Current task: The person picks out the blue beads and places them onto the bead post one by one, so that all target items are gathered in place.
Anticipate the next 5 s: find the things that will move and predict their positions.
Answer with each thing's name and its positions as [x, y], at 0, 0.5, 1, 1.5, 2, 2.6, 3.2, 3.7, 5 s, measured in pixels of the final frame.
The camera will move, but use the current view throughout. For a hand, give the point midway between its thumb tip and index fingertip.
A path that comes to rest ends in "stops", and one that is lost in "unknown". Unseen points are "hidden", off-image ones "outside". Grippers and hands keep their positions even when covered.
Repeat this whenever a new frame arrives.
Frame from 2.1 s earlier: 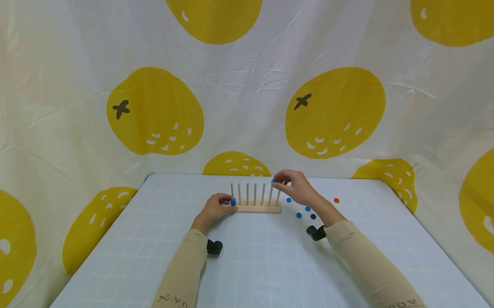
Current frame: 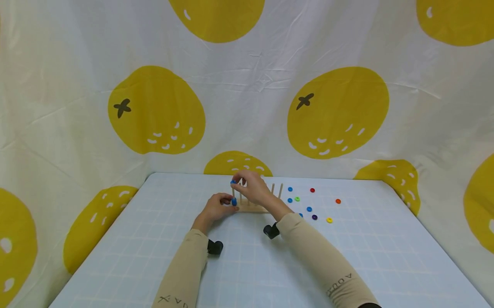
blue bead: [233, 182] [233, 186] [234, 198] stops
blue bead: [310, 209] [310, 209] [310, 209] [310, 209] [310, 209] [310, 209] [310, 209] [309, 209] [300, 198]
right hand: [230, 185] [230, 188] [232, 187] [246, 188] [271, 189] [302, 198] [311, 209] [309, 211] [300, 201]

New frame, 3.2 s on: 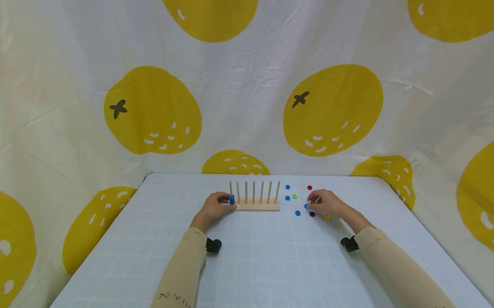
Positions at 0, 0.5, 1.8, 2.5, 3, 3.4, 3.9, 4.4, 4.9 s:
blue bead: [306, 206] [306, 206] [297, 195] [286, 188] [274, 182] [266, 180] [261, 179] [255, 178] [238, 180]
right hand: [308, 206] [306, 208] [298, 198] [285, 192] [273, 186] [266, 183] [260, 182] [253, 181] [236, 182]

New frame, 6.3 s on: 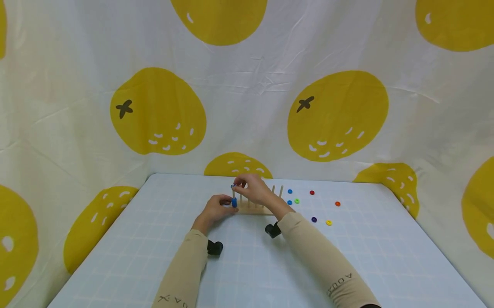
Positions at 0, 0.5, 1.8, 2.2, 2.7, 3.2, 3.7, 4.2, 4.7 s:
blue bead: [233, 187] [234, 197] stops
right hand: [232, 189] [241, 186] [292, 184] [291, 184] [290, 190] [290, 193] [291, 193] [293, 187] [291, 184]

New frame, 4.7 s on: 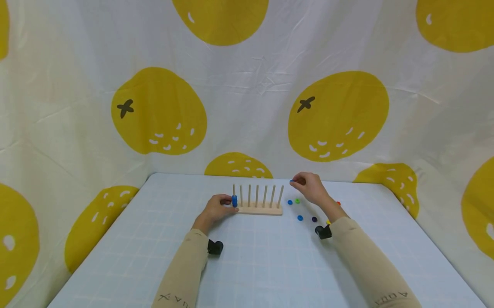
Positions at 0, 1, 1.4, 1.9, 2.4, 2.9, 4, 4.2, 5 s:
blue bead: [292, 182] [276, 181] [261, 183] [246, 183] [238, 180] [234, 183] [234, 195] stops
right hand: [291, 184] [274, 184] [260, 186] [244, 186] [235, 185] [232, 186] [241, 186] [251, 186] [289, 193]

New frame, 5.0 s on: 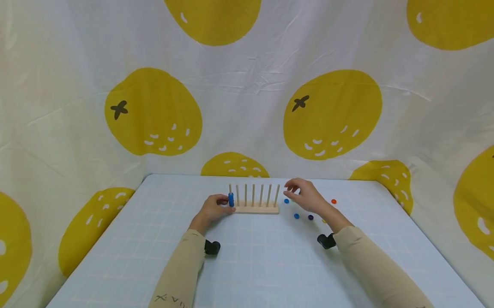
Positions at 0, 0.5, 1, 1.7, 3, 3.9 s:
blue bead: [286, 201] [286, 201] [285, 202] [285, 206] [278, 194] [252, 184]
right hand: [285, 192] [288, 201] [287, 205] [284, 209] [278, 197] [249, 188]

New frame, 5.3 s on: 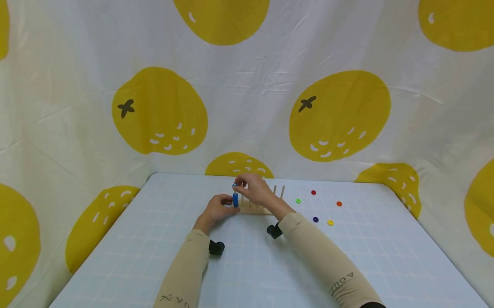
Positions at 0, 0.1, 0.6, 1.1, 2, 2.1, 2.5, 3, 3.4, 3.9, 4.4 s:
blue bead: [301, 218] [301, 218] [301, 218] [301, 218] [301, 218] [301, 218] [301, 218] [301, 217] [301, 216] [294, 205] [284, 201]
right hand: [232, 189] [233, 188] [240, 187] [261, 187] [296, 198] [298, 201] [302, 214] [301, 219] [301, 220] [294, 209] [282, 204]

